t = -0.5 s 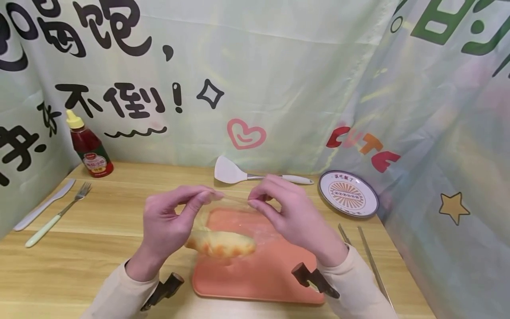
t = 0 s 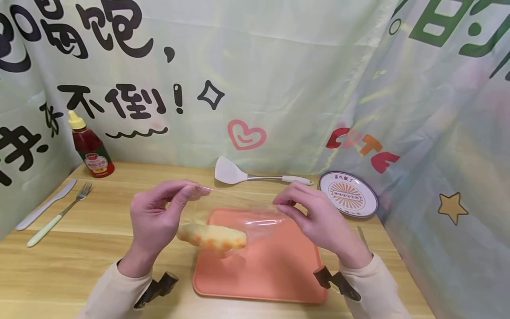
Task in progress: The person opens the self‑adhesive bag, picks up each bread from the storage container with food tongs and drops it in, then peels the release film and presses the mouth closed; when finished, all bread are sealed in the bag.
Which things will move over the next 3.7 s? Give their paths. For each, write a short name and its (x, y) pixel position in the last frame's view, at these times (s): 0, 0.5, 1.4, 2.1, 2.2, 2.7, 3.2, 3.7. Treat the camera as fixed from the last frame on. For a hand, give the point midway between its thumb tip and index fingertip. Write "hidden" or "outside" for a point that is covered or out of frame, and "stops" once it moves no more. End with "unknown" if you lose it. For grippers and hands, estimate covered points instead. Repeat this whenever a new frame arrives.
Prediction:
clear plastic bag with bread: (226, 229) (229, 229) (196, 233) (148, 240) (144, 239) (158, 236) (159, 237) (163, 236)
left hand: (199, 189) (195, 189) (152, 181) (122, 187) (125, 184) (146, 187) (150, 191) (154, 191)
right hand: (280, 209) (295, 207) (259, 202) (198, 205) (198, 202) (211, 196) (212, 198) (215, 197)

